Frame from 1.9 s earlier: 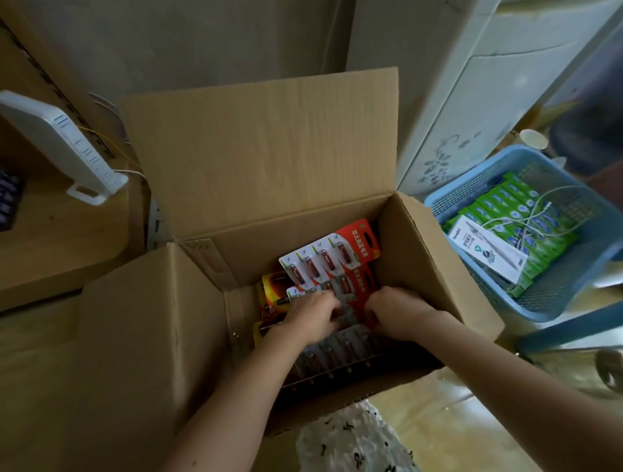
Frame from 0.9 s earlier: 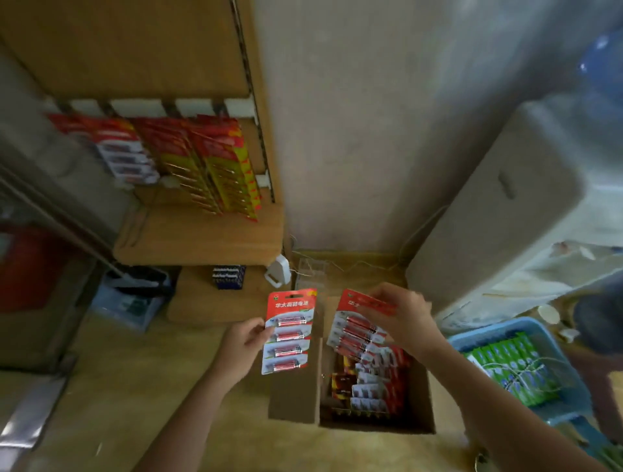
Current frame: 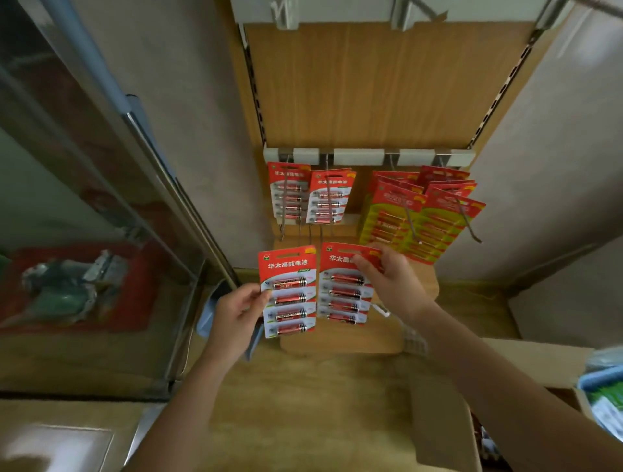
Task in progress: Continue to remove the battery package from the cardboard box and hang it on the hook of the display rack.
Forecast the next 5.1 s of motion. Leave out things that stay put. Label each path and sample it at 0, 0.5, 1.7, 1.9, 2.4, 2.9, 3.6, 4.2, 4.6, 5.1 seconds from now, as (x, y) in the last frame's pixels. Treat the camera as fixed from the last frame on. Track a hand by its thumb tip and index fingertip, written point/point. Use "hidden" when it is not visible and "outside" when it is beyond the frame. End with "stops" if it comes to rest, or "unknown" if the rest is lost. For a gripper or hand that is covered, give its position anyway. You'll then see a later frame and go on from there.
red and white four-battery pack: (289, 291) (280, 273) (288, 204) (287, 198) stops
red and white four-battery pack: (347, 283) (336, 268) (328, 205) (327, 200) stops
red and white four-battery pack: hidden hidden hidden hidden hidden hidden (540, 434) (510, 416) (527, 408) (573, 384)
red and white four-battery pack: hidden hidden hidden hidden hidden hidden (542, 452) (506, 447) (560, 429) outside
left hand: (269, 292)/(277, 294) (260, 272)/(268, 272) (278, 196)/(280, 202) (276, 208)/(267, 208) (354, 321)/(356, 316) (519, 412)/(517, 411) (525, 431)/(525, 432) (509, 428)/(503, 425) (510, 403)/(511, 409) (550, 383)/(559, 386)
right hand: (353, 252)/(351, 251) (337, 239)/(339, 239) (332, 181)/(334, 179) (338, 199)/(346, 187) (419, 336)/(407, 323) (603, 444)/(584, 441) (572, 448)/(555, 444) (524, 443)/(521, 435) (566, 420)/(564, 416) outside

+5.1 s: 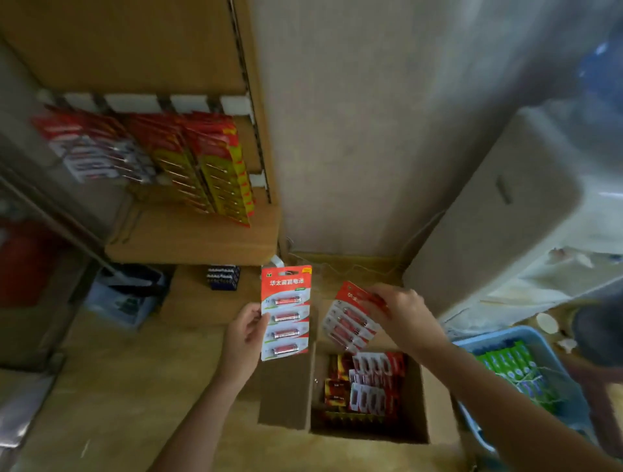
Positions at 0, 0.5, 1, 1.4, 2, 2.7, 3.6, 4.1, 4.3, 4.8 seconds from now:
red and white four-battery pack: (286, 312) (54, 265) outside (2, 206) (29, 196) (51, 174) (65, 150) stops
red and white four-battery pack: (353, 317) (121, 247) (27, 215) (50, 204) (61, 201) (90, 179) (107, 153) stops
left hand: (271, 314)/(276, 315) (41, 271)/(48, 264) outside outside (10, 198)/(24, 196) (39, 173)/(49, 175) (52, 199)/(59, 189) (132, 281)/(142, 280) (194, 310)/(204, 308) (327, 390)/(335, 383)
right hand: (359, 299)/(359, 294) (113, 221)/(126, 214) (27, 185)/(27, 172) (53, 174)/(46, 167) (57, 173)/(57, 164) (81, 150)/(90, 143) (116, 179)/(113, 156) (196, 295)/(189, 281) (260, 330)/(251, 319) (409, 406)/(396, 398)

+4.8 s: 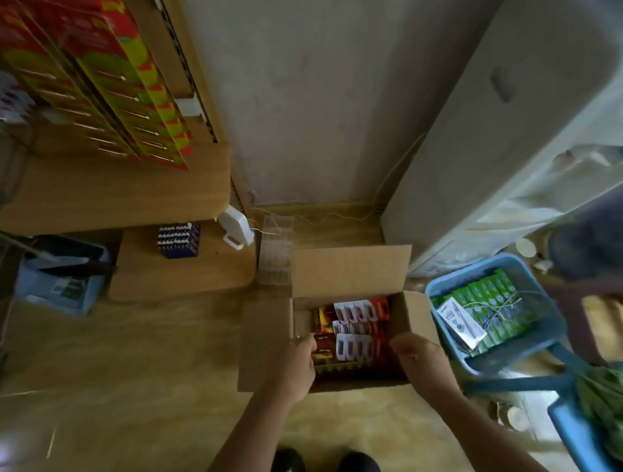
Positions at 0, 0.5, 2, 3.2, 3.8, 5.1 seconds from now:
red and white four-battery pack: (361, 310) (361, 310) (352, 318) outside outside outside
red and white four-battery pack: (358, 328) (358, 328) (362, 341) outside outside outside
left hand: (309, 351)/(318, 342) (335, 319)/(343, 311) (345, 322)/(345, 324) outside outside outside
right hand: (404, 354)/(388, 348) (380, 337)/(375, 338) (366, 328)/(372, 332) outside outside outside

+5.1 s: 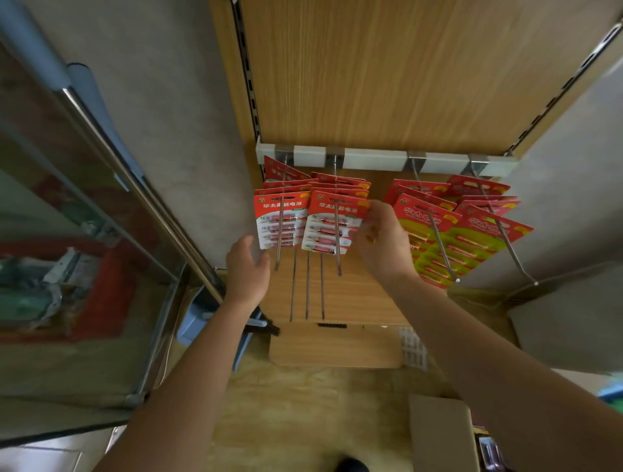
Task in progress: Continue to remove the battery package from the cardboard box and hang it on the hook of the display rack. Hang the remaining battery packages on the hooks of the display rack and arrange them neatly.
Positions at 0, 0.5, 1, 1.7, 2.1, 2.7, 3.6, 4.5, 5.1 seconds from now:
red and white four-battery pack: (492, 453) (492, 453) (492, 453) (492, 453) (492, 453) (507, 462) (533, 454) (611, 467) (368, 349)
red and yellow two-battery pack: (478, 418) (478, 418) (478, 418) (478, 418) (478, 418) (483, 419) (492, 427) outside (287, 350)
left hand: (269, 250)/(260, 234) (324, 369)/(329, 355) (495, 466)/(489, 445) outside (509, 433)/(504, 417) (489, 429)/(473, 400) (501, 433)/(491, 418) outside/(530, 458) (290, 352)/(285, 337)
right hand: (350, 226)/(363, 199) (397, 386)/(388, 361) outside/(579, 471) outside (543, 449)/(533, 436) (523, 451)/(519, 441) (536, 444)/(529, 434) (611, 441)/(593, 420) (383, 315)/(384, 319)

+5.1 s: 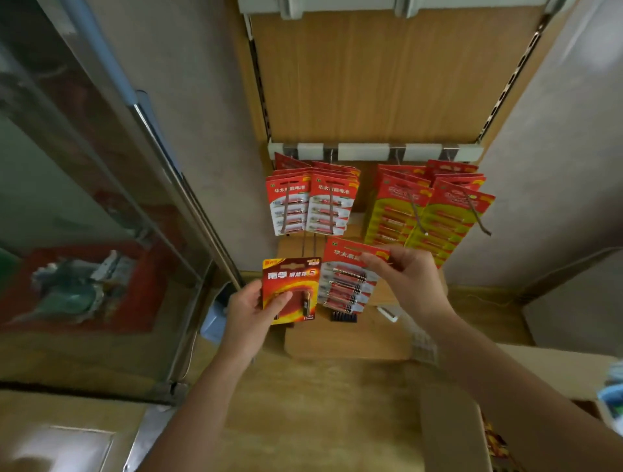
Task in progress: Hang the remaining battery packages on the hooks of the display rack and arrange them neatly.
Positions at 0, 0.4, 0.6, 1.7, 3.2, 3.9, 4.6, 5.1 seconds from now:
red and white four-battery pack: (349, 275) (334, 261) (333, 256) (331, 204) stops
red and yellow two-battery pack: (291, 290) (279, 261) (280, 254) (273, 234) outside (286, 53) (289, 37) (289, 37)
left hand: (293, 291)/(289, 279) (280, 265)/(277, 252) (281, 259)/(277, 245) (270, 240)/(269, 230) outside (279, 24)/(271, 32) (352, 226)/(351, 221) (518, 398)/(514, 393)
right hand: (362, 255)/(362, 256) (345, 237)/(343, 237) (344, 234)/(343, 233) (336, 185)/(337, 185) outside (310, 37)/(314, 48) (391, 234)/(381, 222) outside/(600, 413)

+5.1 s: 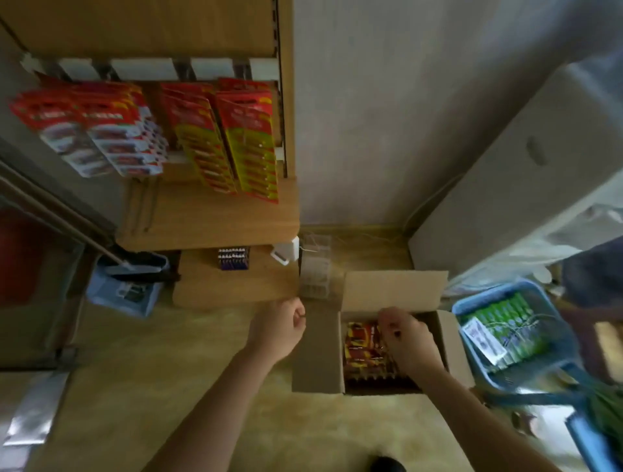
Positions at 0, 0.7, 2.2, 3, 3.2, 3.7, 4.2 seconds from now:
red and yellow two-battery pack: hidden (375, 336) (366, 315) outside outside outside outside
red and yellow two-battery pack: hidden (398, 341) (408, 307) outside outside outside outside
left hand: (305, 310)/(307, 307) (382, 341)/(382, 338) (364, 314)/(359, 323) outside outside outside outside
right hand: (383, 319)/(373, 313) (414, 346)/(407, 346) (419, 298)/(418, 299) outside outside outside outside

